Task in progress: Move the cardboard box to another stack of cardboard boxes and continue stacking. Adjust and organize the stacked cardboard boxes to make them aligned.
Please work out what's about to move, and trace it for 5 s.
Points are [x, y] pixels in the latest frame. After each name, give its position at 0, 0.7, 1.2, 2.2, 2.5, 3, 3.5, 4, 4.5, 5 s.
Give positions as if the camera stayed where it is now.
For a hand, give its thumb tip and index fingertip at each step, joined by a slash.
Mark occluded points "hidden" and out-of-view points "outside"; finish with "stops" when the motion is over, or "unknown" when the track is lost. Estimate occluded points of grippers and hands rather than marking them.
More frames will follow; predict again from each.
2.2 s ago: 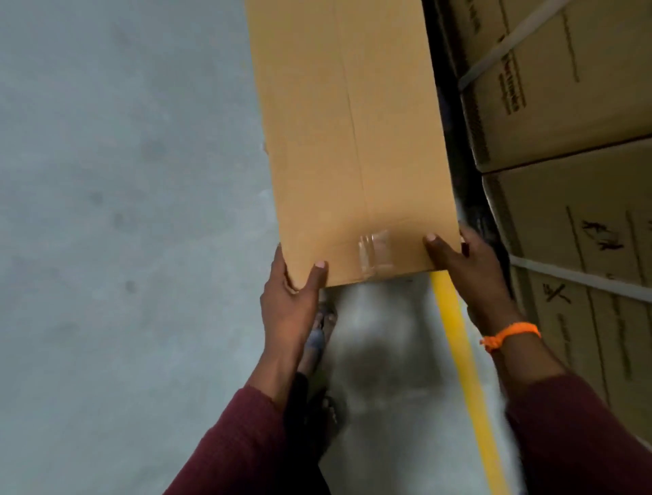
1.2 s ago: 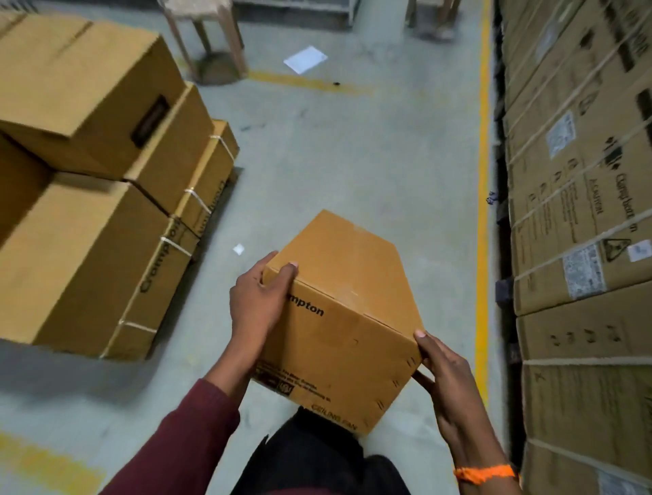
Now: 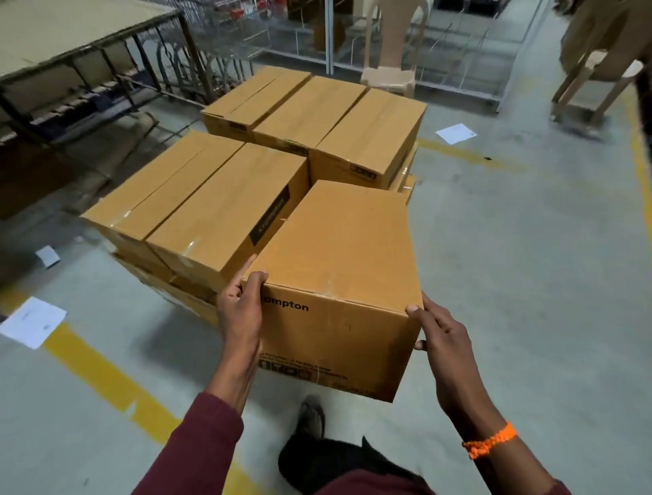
brown Crompton ceiling fan carton: [341, 276] [327, 248] [330, 243] [333, 240] [334, 239] [282, 275] stops
left hand: [262, 272]/[256, 257] [238, 290]/[226, 252] [224, 279]/[225, 253] [225, 278]/[226, 254] [210, 280]/[215, 264] [251, 329]/[257, 324] [343, 394]/[342, 385] [304, 373]/[303, 375] [300, 343]/[308, 354] [297, 341]/[308, 356]
right hand: [418, 302]/[416, 281] [293, 298]/[312, 278] [288, 289]/[303, 278] [277, 301]/[305, 289] [279, 307]/[304, 302] [294, 359]/[304, 360] [365, 405]/[366, 405] [343, 352]/[346, 353] [348, 323]/[348, 326] [348, 322]/[344, 324]

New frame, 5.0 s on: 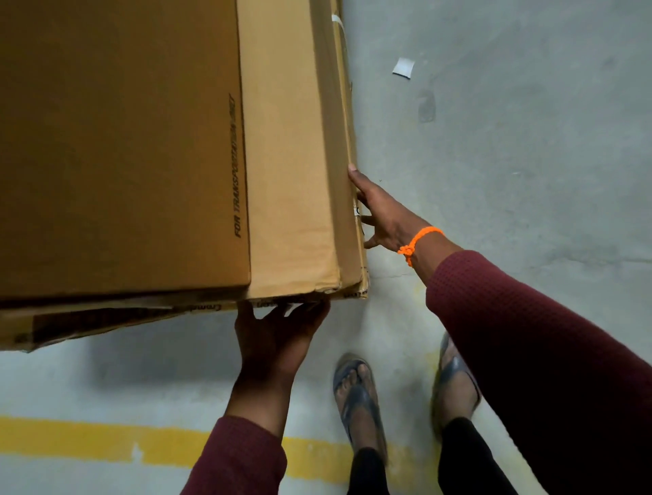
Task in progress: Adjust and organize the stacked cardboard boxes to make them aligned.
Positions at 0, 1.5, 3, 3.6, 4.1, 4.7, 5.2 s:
left hand: [264, 275]/[309, 280] outside outside outside outside outside outside
right hand: [351, 163]/[345, 175] [8, 412]/[14, 386] [36, 350]/[70, 335] outside outside outside outside

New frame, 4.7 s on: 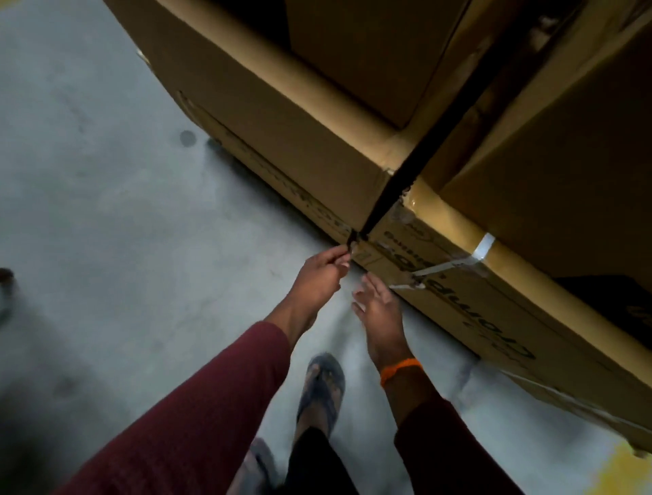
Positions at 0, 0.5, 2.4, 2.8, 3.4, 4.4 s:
left hand: [344, 268]/[347, 250] [341, 253]/[357, 230] [393, 306]/[397, 287] [207, 144]/[214, 139] [179, 96]/[153, 70] [334, 227]/[342, 225]
right hand: [355, 294]/[367, 276] [347, 268]/[358, 242] unknown

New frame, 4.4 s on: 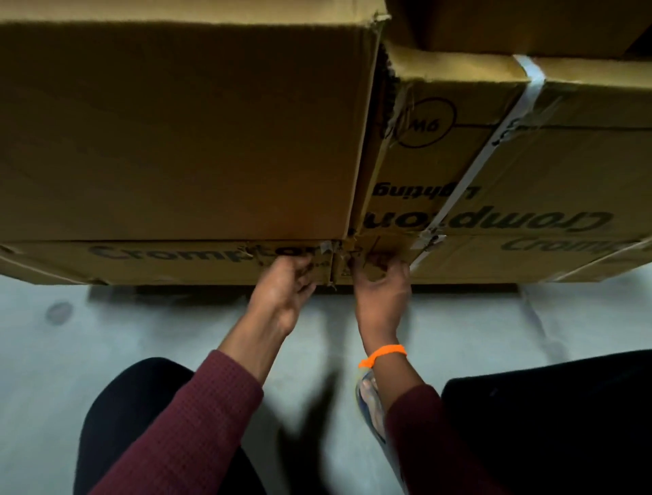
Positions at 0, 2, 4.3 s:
left hand: [313, 264]/[318, 255] outside unknown
right hand: [354, 260]/[371, 263] outside unknown

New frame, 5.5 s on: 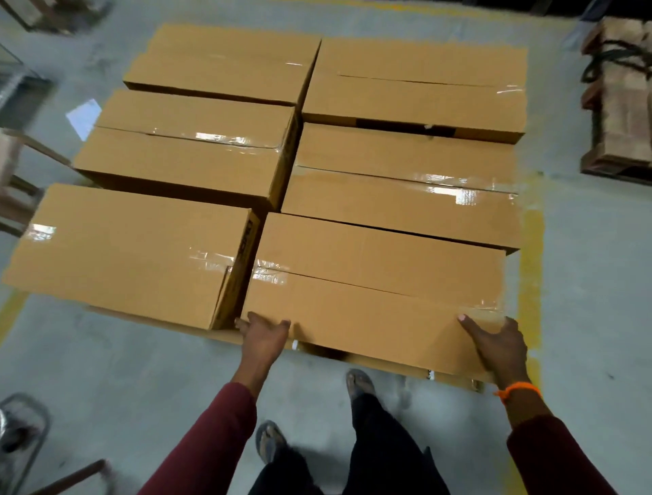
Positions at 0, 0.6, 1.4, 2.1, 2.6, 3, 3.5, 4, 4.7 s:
brown taped carton with plain top: [132, 255] [132, 255] [132, 255] [123, 246] [117, 248] [111, 249] [136, 251] [136, 250] [71, 224]
left hand: [288, 321]/[255, 317] [356, 269]/[332, 260] [211, 273]/[209, 262] [52, 260]/[31, 269] [65, 270]/[22, 266] [195, 294]/[189, 257] [197, 306]/[191, 317] [196, 307]/[191, 304] [8, 264]/[8, 262]
right hand: [460, 315]/[495, 322] [478, 245]/[492, 232] [284, 322]/[291, 289] [194, 309]/[263, 292] [194, 310]/[252, 290] [283, 320]/[314, 308] [349, 338]/[349, 338] [308, 339]/[308, 353] [16, 314]/[31, 325]

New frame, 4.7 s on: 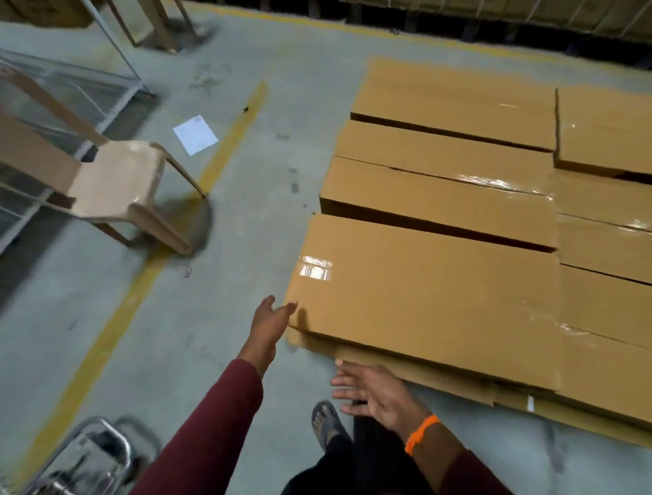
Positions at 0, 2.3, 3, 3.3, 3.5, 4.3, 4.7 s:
left hand: [294, 302]/[271, 296] [307, 251]/[318, 255] [303, 244]/[306, 248] [301, 239]/[301, 243] [295, 251]/[310, 251] [300, 242]/[318, 238] [333, 184]/[330, 188]
right hand: [335, 364]/[335, 375] [281, 315]/[292, 335] [285, 306]/[295, 332] [284, 304]/[291, 330] [294, 304]/[284, 331] [296, 288]/[290, 320] [318, 208]/[320, 214]

